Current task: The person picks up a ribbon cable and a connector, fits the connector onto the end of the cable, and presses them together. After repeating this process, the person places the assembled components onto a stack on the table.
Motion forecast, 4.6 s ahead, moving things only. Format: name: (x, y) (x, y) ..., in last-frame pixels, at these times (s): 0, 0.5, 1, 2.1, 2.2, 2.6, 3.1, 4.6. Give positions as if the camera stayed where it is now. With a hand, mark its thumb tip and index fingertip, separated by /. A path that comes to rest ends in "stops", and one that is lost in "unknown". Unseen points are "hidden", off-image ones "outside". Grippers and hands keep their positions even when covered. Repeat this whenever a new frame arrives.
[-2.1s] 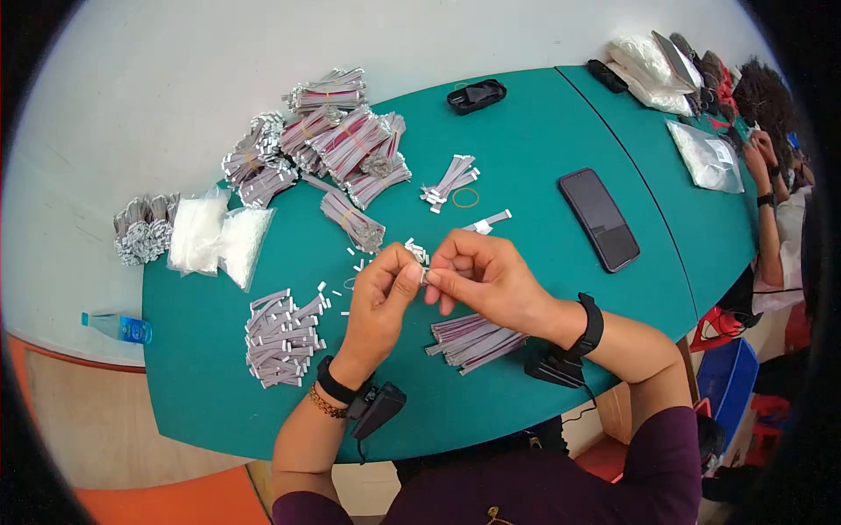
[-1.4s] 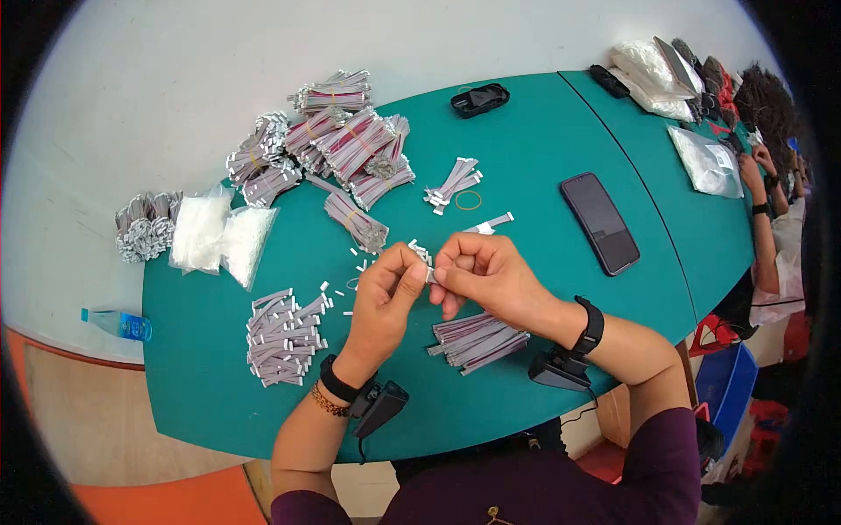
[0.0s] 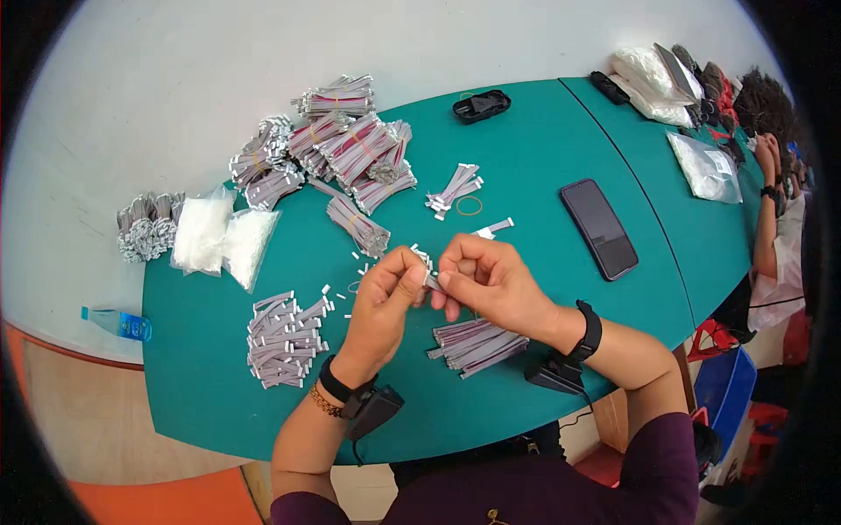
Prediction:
grey ribbon cable: (436, 283) (437, 283) (437, 284) (436, 285) (436, 284) (437, 286) (438, 285) (465, 367)
small white connector: (427, 278) (429, 279) (432, 281) (430, 282) (431, 282) (432, 283) (434, 283) (458, 371)
left hand: (422, 267)/(422, 286) (420, 268)/(424, 287) (428, 270)/(423, 288) (425, 270)/(423, 288) (425, 269)/(422, 289) (429, 272)/(424, 290) (434, 275)/(425, 291) (454, 367)/(448, 360)
right hand: (444, 275)/(446, 281) (440, 279)/(448, 283) (442, 286)/(452, 283) (442, 284)/(447, 285) (443, 284)/(448, 286) (441, 281)/(447, 287) (442, 282)/(449, 288) (470, 365)/(473, 363)

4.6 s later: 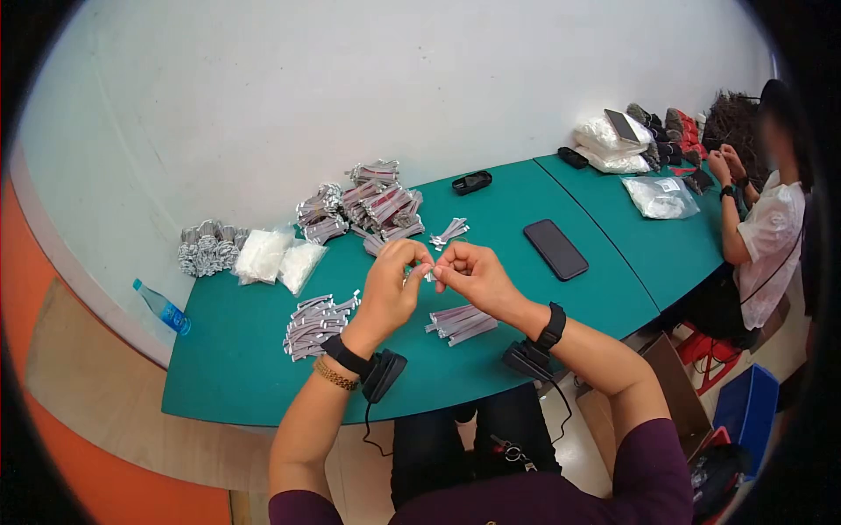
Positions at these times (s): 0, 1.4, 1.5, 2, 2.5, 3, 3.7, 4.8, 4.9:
grey ribbon cable: (435, 272) (405, 250) (403, 246) (410, 235) (410, 239) stops
small white connector: (431, 272) (402, 250) (400, 246) (408, 235) (407, 238) stops
left hand: (429, 268)/(425, 263) (399, 243)/(404, 251) (397, 239)/(402, 247) (405, 226)/(407, 237) (403, 230)/(404, 241) (404, 231)/(405, 243) (407, 235)/(407, 247) stops
right hand: (438, 271)/(441, 274) (409, 247)/(414, 249) (406, 242)/(411, 246) (413, 232)/(417, 234) (412, 238)/(417, 240) (414, 240)/(419, 241) (416, 245)/(423, 246) stops

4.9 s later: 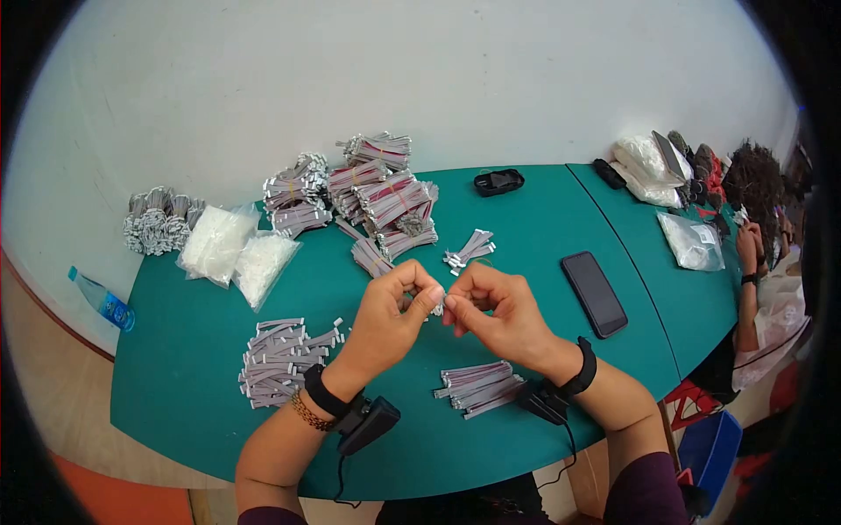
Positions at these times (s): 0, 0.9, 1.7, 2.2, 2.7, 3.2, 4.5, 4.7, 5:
grey ribbon cable: (444, 299) (444, 286) (444, 265) (289, 338) hidden hidden hidden hidden hidden
small white connector: (440, 295) (439, 285) (418, 277) hidden hidden hidden hidden hidden hidden
left hand: (440, 290)/(434, 299) (433, 283)/(428, 287) (417, 279)/(414, 287) (280, 340)/(273, 348) (269, 344)/(255, 337) (402, 335)/(403, 326) (452, 324)/(452, 324) stops
right hand: (450, 301)/(456, 307) (454, 285)/(454, 295) (477, 250)/(476, 251) (471, 370)/(467, 363) (474, 381)/(475, 370) (479, 379)/(484, 369) (486, 330)/(487, 326) (485, 339)/(488, 336) (472, 327)/(475, 331)

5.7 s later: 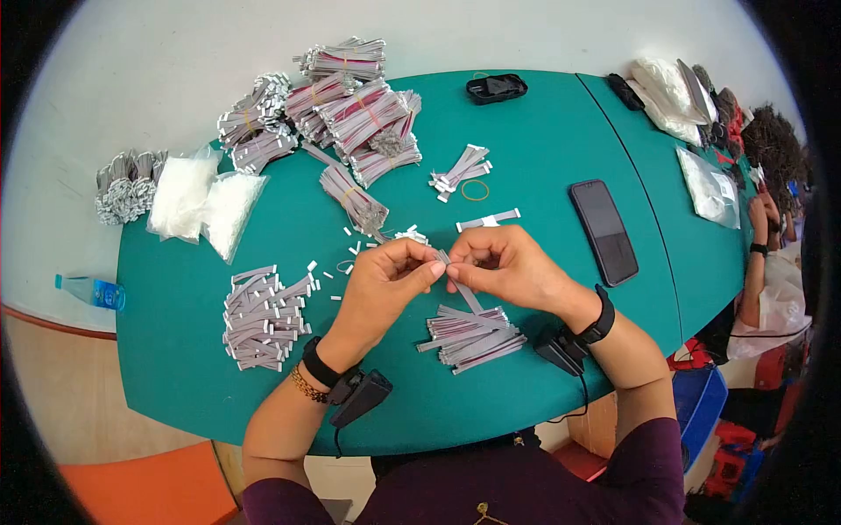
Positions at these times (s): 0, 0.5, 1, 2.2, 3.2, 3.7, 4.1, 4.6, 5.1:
grey ribbon cable: (461, 285) (461, 275) (448, 265) (446, 262) (447, 262) (449, 265) (450, 256) stops

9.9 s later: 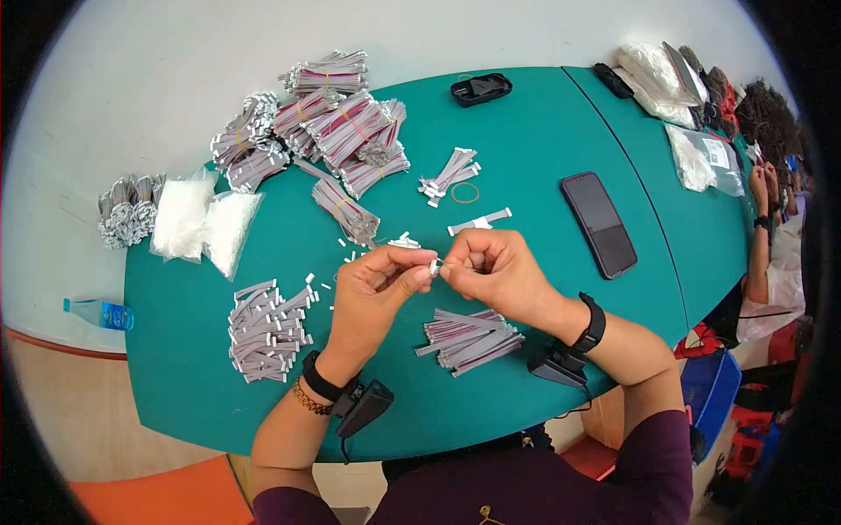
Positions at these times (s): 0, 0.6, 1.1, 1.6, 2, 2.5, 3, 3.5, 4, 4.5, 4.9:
grey ribbon cable: (444, 268) (466, 275) (461, 274) (446, 269) (440, 271) (438, 275) stops
left hand: (427, 271)/(431, 257) (429, 276)/(428, 257) (432, 280)/(428, 260) (426, 274)/(429, 258) (428, 273)/(426, 262) (427, 269)/(424, 266) (423, 265)/(429, 275) stops

